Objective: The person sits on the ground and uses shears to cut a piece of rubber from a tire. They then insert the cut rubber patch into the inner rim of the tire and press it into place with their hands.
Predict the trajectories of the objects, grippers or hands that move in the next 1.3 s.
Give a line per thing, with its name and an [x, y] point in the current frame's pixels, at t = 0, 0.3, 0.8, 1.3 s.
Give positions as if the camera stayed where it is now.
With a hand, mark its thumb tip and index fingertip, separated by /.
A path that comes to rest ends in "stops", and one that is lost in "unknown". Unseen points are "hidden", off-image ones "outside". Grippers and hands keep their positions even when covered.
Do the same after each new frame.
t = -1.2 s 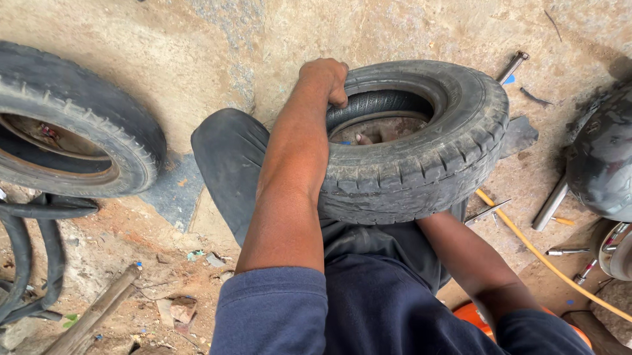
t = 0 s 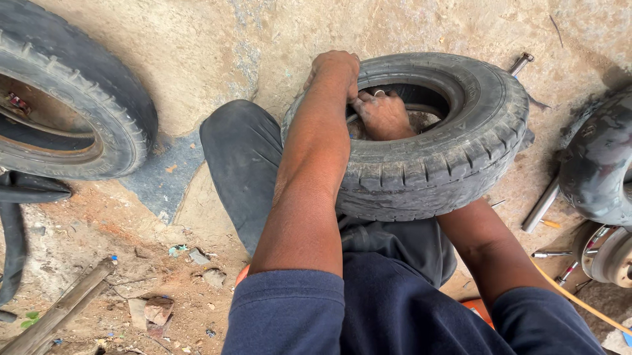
worn grey tire: [410, 136] [413, 134] [421, 113] [425, 127]
left hand: [347, 100]/[347, 69] [347, 101]/[348, 68] [451, 133]/[421, 50] [430, 120]/[409, 59]
right hand: [360, 126]/[353, 97] [368, 115]/[368, 104] [361, 97]/[361, 87] [370, 166]/[375, 142]

